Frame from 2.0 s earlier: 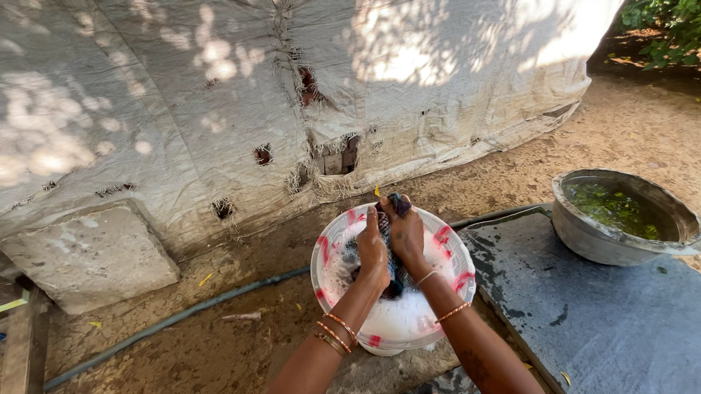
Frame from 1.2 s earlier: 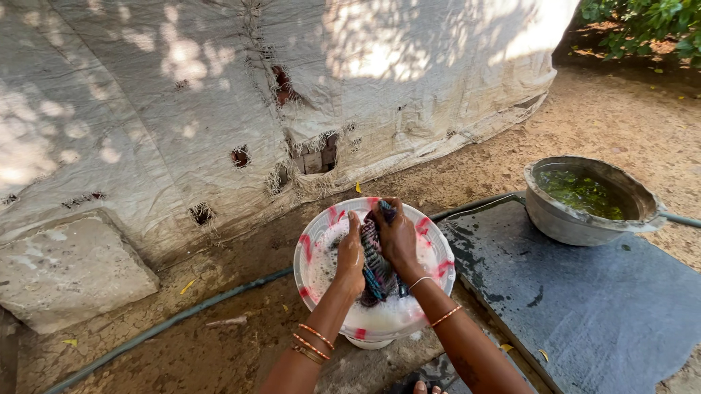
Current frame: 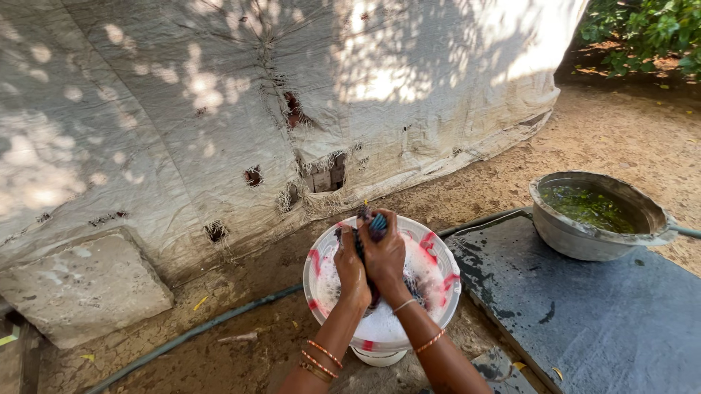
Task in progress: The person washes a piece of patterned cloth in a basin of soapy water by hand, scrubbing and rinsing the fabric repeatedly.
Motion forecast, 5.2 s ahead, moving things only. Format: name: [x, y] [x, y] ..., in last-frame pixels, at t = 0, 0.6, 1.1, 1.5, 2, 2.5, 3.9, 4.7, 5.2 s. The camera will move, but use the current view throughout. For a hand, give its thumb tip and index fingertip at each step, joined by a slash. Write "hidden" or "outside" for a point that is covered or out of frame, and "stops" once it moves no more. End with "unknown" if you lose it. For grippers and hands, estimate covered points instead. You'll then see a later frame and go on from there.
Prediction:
dark patterned cloth: [372, 246] [373, 253] [369, 264] [378, 279] [363, 244] [352, 246] [365, 252] [380, 263] [373, 259]
left hand: [346, 230]/[357, 250] [335, 209]/[330, 235] [359, 292]/[369, 269] [350, 271]/[346, 257] [342, 222]/[347, 217] [346, 244]/[357, 242] [342, 243]/[359, 241] [384, 293]/[358, 252] [361, 297]/[357, 295]
right hand: [356, 226]/[370, 219] [381, 210]/[387, 201] [401, 292]/[380, 258] [409, 280]/[399, 274] [376, 245]/[380, 224] [348, 249]/[358, 230] [357, 237]/[369, 224] [389, 291]/[391, 237] [413, 297]/[398, 284]

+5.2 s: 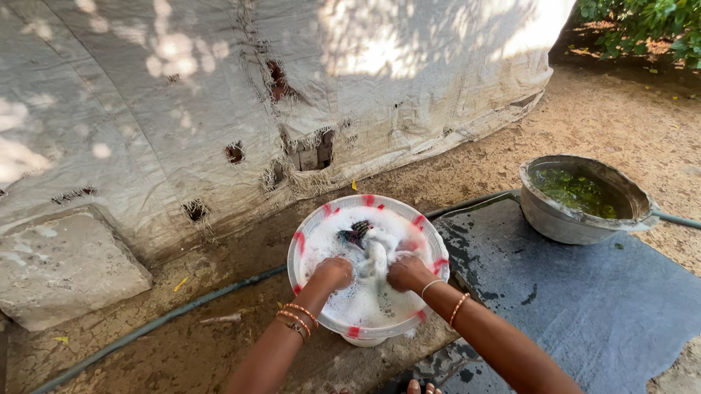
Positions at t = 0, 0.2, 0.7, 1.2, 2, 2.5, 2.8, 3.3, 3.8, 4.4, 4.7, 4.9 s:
dark patterned cloth: [359, 239] [354, 244] [348, 219] [344, 237] [362, 247] [360, 238] [348, 233] [373, 242] [365, 258] [359, 263] [367, 250] [374, 249]
left hand: [346, 276]/[342, 275] [347, 252]/[334, 244] [318, 205]/[319, 187] [329, 218]/[329, 221] [353, 220]/[321, 214] [352, 300]/[351, 271] [343, 284]/[341, 281] [355, 209]/[363, 203] [344, 204]/[358, 218] [336, 198]/[349, 224] [343, 182]/[337, 202] [369, 258]/[363, 222]
right hand: [399, 277]/[384, 264] [400, 257]/[380, 230] [367, 217]/[376, 190] [340, 223]/[352, 213] [379, 212]/[383, 196] [392, 293]/[384, 259] [395, 286]/[401, 285] [399, 213]/[389, 207] [366, 219]/[372, 222] [355, 230]/[361, 228] [394, 212]/[400, 199] [408, 240]/[422, 204]

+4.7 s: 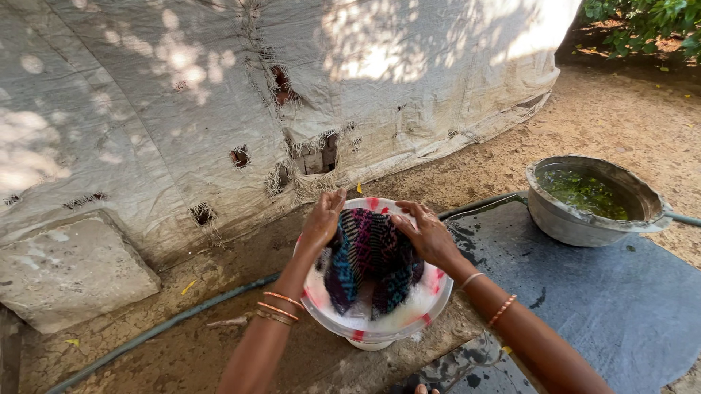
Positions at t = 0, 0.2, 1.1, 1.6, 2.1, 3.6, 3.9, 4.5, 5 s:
dark patterned cloth: [368, 257] [375, 257] [367, 263] [356, 247] [358, 257] [351, 243] [352, 241] [369, 246] [367, 268]
left hand: [343, 189]/[338, 209] [370, 265]/[364, 229] [345, 257]/[351, 249] [339, 227]/[356, 218] [336, 305]/[348, 304] [346, 218]/[359, 215] [349, 222]/[360, 217] [330, 228]/[339, 210] [348, 294]/[349, 290]
right hand: [394, 220]/[401, 206] [409, 247]/[423, 211] [395, 241]/[398, 239] [388, 261]/[367, 218] [394, 285]/[373, 267] [355, 230]/[368, 207] [358, 236]/[359, 220] [400, 211]/[399, 189] [400, 289]/[397, 284]

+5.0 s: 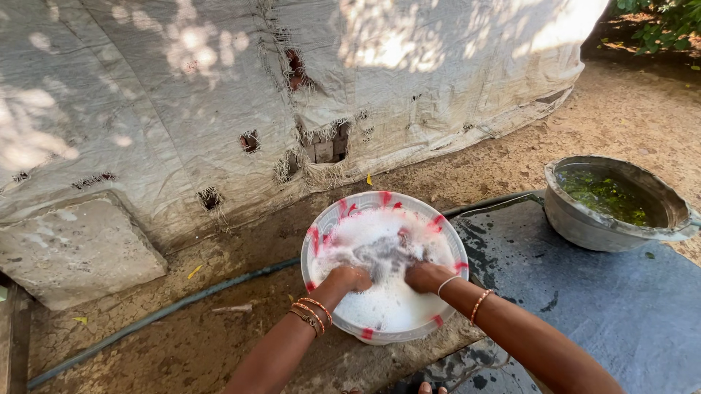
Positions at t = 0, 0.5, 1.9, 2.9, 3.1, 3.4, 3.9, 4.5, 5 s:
dark patterned cloth: [381, 258] [381, 237] [388, 225] [375, 251] [385, 231] [386, 244] [388, 242] stops
left hand: [360, 284]/[362, 279] [354, 204]/[350, 194] [373, 190]/[357, 173] [371, 220]/[354, 206] [364, 196]/[346, 188] [361, 200]/[351, 193] [366, 258]/[364, 247] [350, 210]/[354, 205] [357, 265]/[358, 262]
right hand: [415, 282]/[412, 277] [410, 224]/[408, 208] [425, 188]/[434, 192] [388, 243]/[385, 211] [388, 208]/[389, 178] [383, 211]/[377, 190] [405, 270]/[393, 260] [418, 233]/[399, 214] [412, 281]/[403, 273]

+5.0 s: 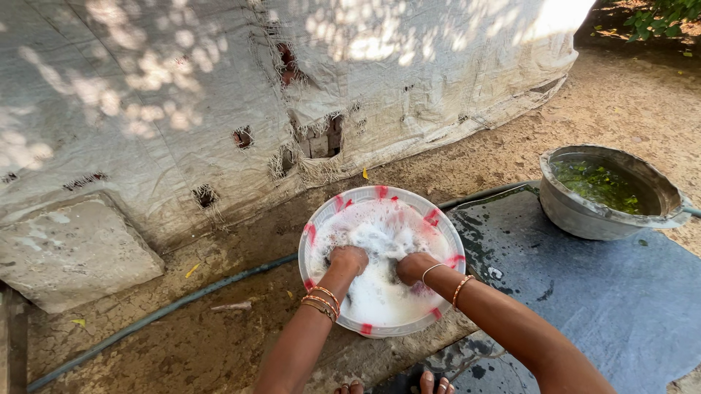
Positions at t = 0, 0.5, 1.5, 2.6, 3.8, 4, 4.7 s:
dark patterned cloth: [387, 237] [388, 236] hidden [363, 249] [386, 270] [382, 254] [384, 248]
left hand: [354, 263]/[355, 260] [378, 211]/[372, 198] [357, 257]/[357, 238] [344, 232]/[351, 228] [354, 259]/[359, 246] [356, 238]/[362, 222] [365, 227]/[371, 211]
right hand: [409, 276]/[400, 269] [399, 246]/[392, 229] [399, 261]/[392, 251] [369, 283]/[356, 276] [412, 235]/[392, 219] [406, 258]/[386, 236] [408, 251]/[386, 231]

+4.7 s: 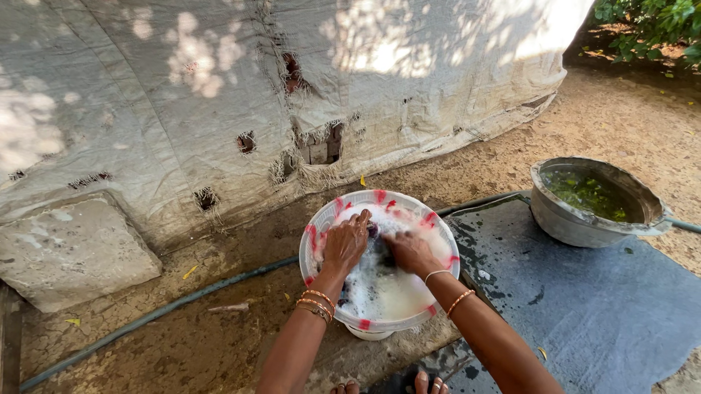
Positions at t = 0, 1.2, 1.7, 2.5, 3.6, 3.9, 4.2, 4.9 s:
dark patterned cloth: [379, 252] [377, 264] [368, 260] [363, 255] [380, 258] [378, 243] [380, 221] [378, 227]
left hand: [360, 230]/[366, 215] [349, 252]/[354, 246] [350, 244]/[362, 232] [343, 264]/[340, 267] [359, 275]/[363, 241] [356, 269]/[365, 260] [346, 206]/[343, 190] [364, 227]/[371, 201]
right hand: [402, 254]/[381, 235] [396, 252]/[392, 249] [399, 252]/[387, 246] [386, 247]/[379, 241] [400, 282]/[382, 247] [403, 271]/[387, 267] [413, 195]/[396, 181] [395, 225]/[380, 208]

